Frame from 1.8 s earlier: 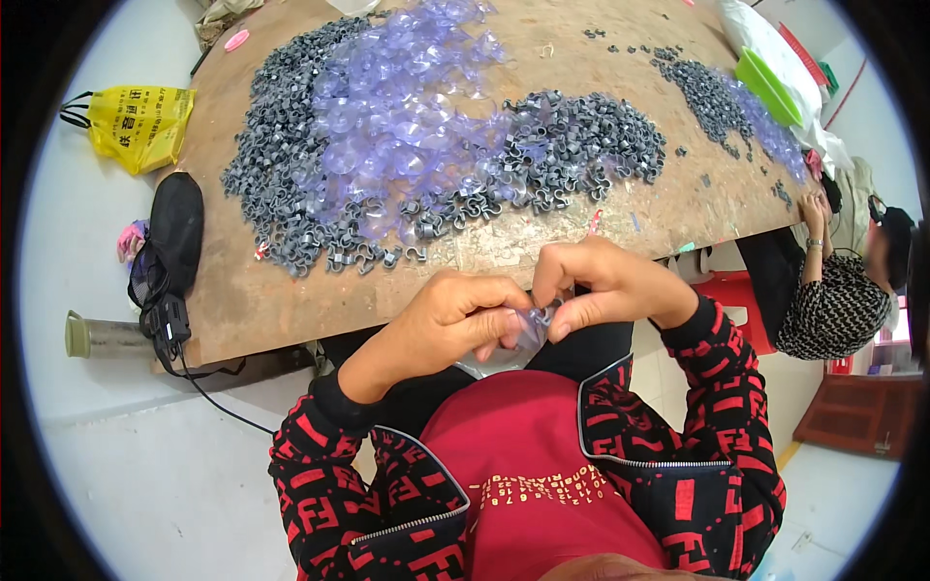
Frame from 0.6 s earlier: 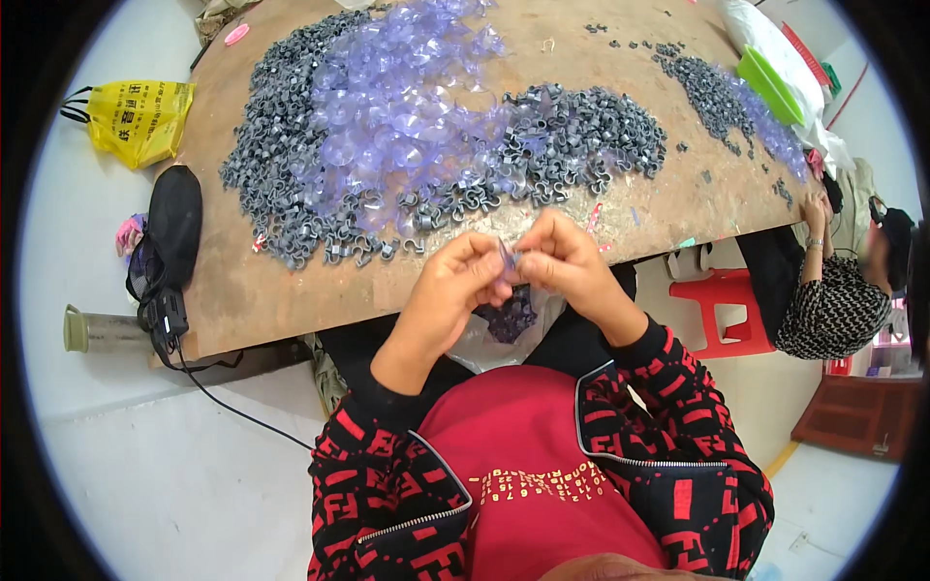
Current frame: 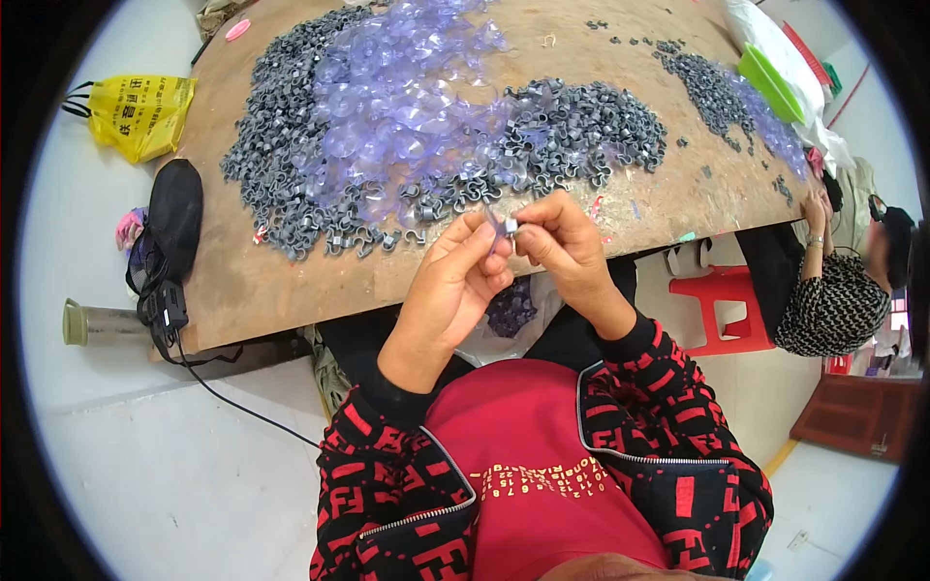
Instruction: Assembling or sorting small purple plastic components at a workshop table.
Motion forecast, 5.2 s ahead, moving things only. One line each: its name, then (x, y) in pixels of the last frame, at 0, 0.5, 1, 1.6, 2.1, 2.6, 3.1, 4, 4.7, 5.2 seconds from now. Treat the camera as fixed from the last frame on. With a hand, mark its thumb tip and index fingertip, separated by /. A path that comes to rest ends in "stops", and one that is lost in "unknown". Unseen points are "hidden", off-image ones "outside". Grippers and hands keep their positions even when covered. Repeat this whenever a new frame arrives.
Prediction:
translucent purple suction cup: hidden hidden hidden (469, 176) (520, 206) (514, 196) (523, 207) (519, 211) (513, 208) (508, 205)
small gray plastic clip: hidden hidden hidden (567, 171) (537, 188) (539, 199) (538, 200) hidden hidden (550, 207)
left hand: (482, 227)/(493, 223) (507, 327)/(507, 306) (397, 155)/(403, 140) (455, 176)/(456, 165) (519, 196)/(522, 184) (503, 193)/(500, 187) (522, 208)/(527, 197) (514, 210)/(517, 198) (501, 200)/(511, 200) (506, 203)/(515, 198)
right hand: (524, 235)/(521, 222) (603, 184)/(604, 173) (610, 177)/(608, 165) (578, 174)/(568, 148) (552, 193)/(545, 170) (549, 208)/(546, 185) (549, 208)/(545, 185) (557, 217)/(540, 199) (551, 225)/(532, 199) (569, 215)/(560, 186)

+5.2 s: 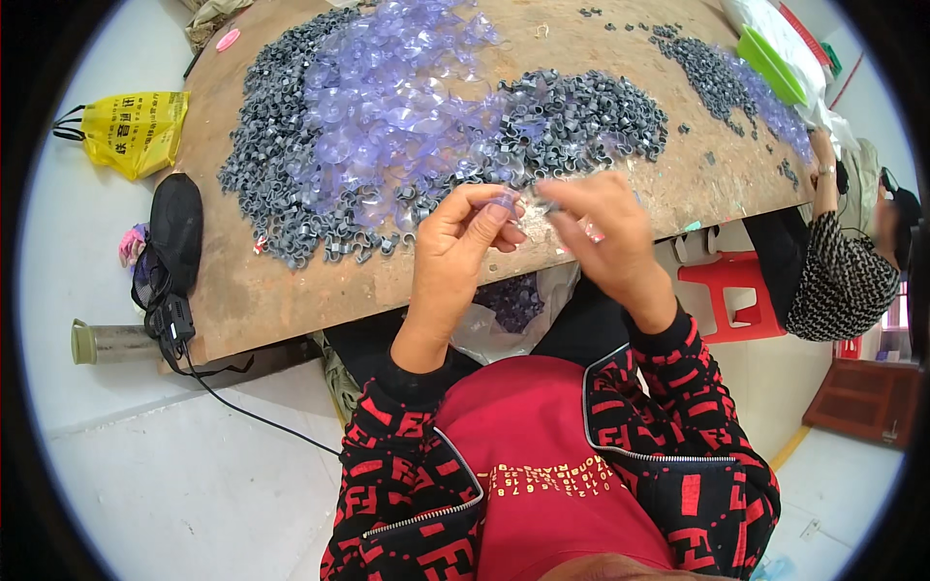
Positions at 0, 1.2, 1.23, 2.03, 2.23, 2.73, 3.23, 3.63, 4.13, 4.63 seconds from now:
translucent purple suction cup: (503, 205) (511, 209) (512, 209) (524, 247) (522, 245) (518, 239) (514, 279) (511, 279) (522, 262) (518, 277)
small gray plastic clip: (546, 205) (539, 201) (537, 200) (536, 248) (544, 248) (533, 236) (531, 279) (529, 280) (536, 264) (532, 271)
left hand: (500, 203)/(510, 197) (513, 209)/(520, 211) (514, 210)/(520, 211) (519, 242)/(524, 257) (520, 241)/(516, 250) (511, 239)/(510, 232) (513, 275)/(515, 283) (508, 274)/(509, 290) (512, 270)/(515, 256) (510, 274)/(510, 277)
right hand: (567, 211)/(556, 182) (550, 210)/(551, 192) (549, 210)/(550, 192) (551, 258)/(547, 250) (555, 254)/(547, 235) (549, 235)/(545, 233) (541, 290)/(540, 273) (541, 281)/(537, 268) (547, 260)/(535, 254) (546, 272)/(541, 261)

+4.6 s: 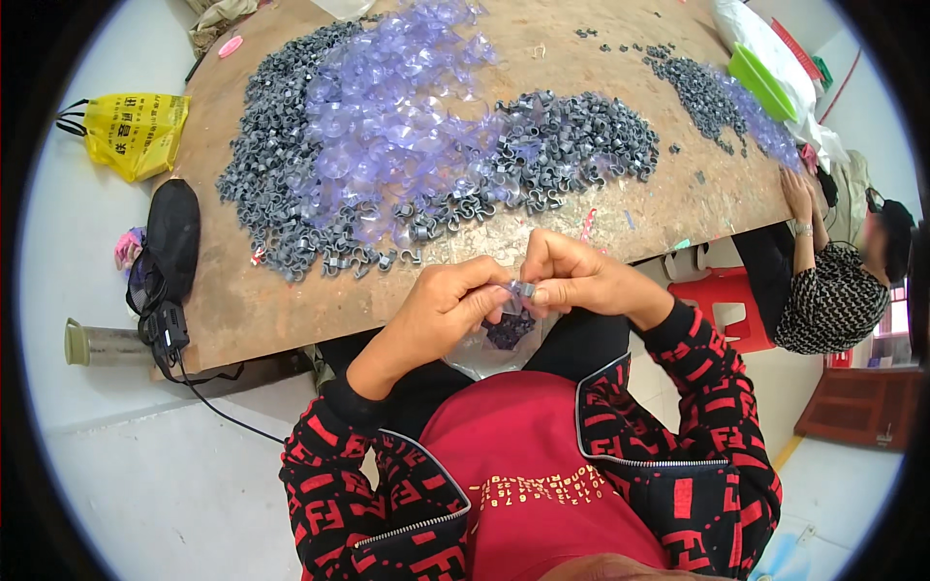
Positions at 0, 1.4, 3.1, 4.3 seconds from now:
translucent purple suction cup: (511, 296) (516, 303) (500, 331) hidden
left hand: (504, 293)/(504, 296) (515, 303)/(520, 310) (505, 337)/(509, 328) (362, 185)/(360, 160)
right hand: (539, 291)/(535, 281) (539, 301)/(544, 286) (540, 317)/(535, 300) (571, 190)/(560, 176)

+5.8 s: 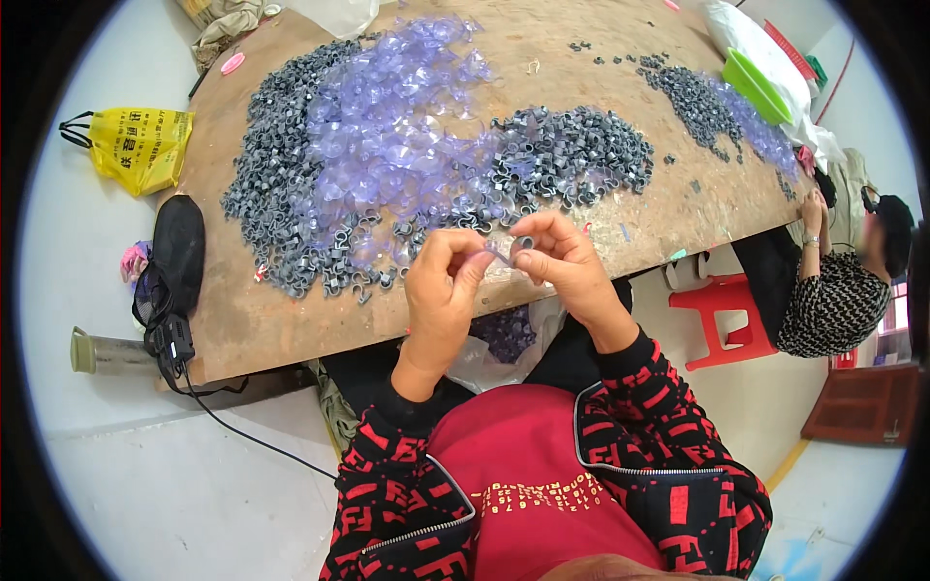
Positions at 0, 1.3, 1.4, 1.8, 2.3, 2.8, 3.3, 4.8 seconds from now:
translucent purple suction cup: (493, 254) (505, 253) (504, 250) (502, 248) (514, 258) (498, 245) (507, 250) (512, 259)
small gray plastic clip: (523, 245) (536, 223) (536, 223) (525, 235) (532, 237) (535, 233) (523, 245) (536, 247)
left hand: (491, 260)/(485, 239) (501, 247)/(513, 231) (500, 246)/(512, 230) (496, 245)/(505, 227) (509, 252)/(511, 229) (490, 249)/(495, 234) (497, 248)/(498, 231) (513, 259)/(517, 246)
right hand: (522, 256)/(515, 237) (543, 229)/(544, 215) (541, 230)/(541, 215) (532, 249)/(529, 232) (537, 246)/(527, 226) (542, 240)/(527, 216) (532, 252)/(518, 233) (541, 253)/(532, 232)

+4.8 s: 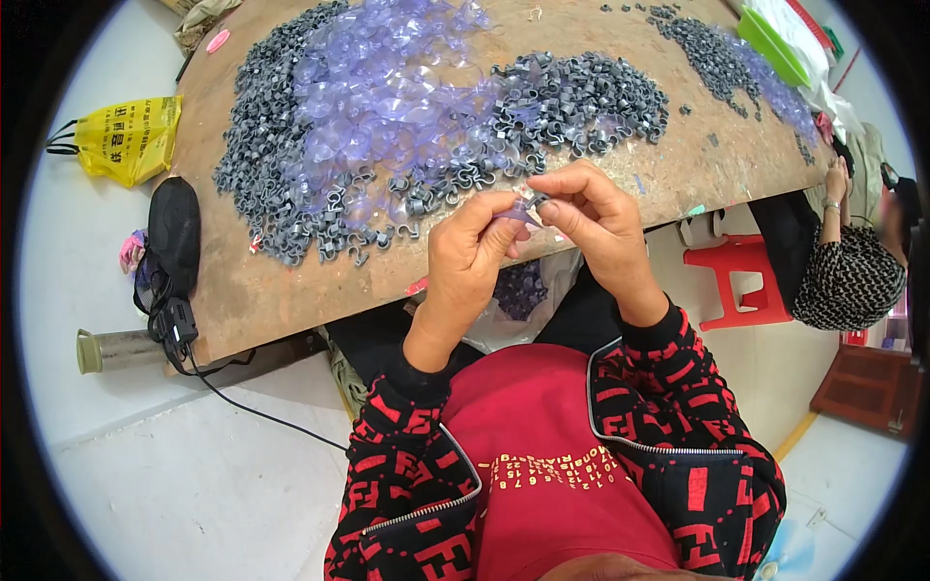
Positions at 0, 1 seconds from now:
translucent purple suction cup: (514, 215) (514, 257)
small gray plastic clip: (541, 202) (533, 258)
left hand: (516, 215)/(520, 201) (520, 261)/(522, 274)
right hand: (546, 208)/(535, 186) (544, 262)/(534, 244)

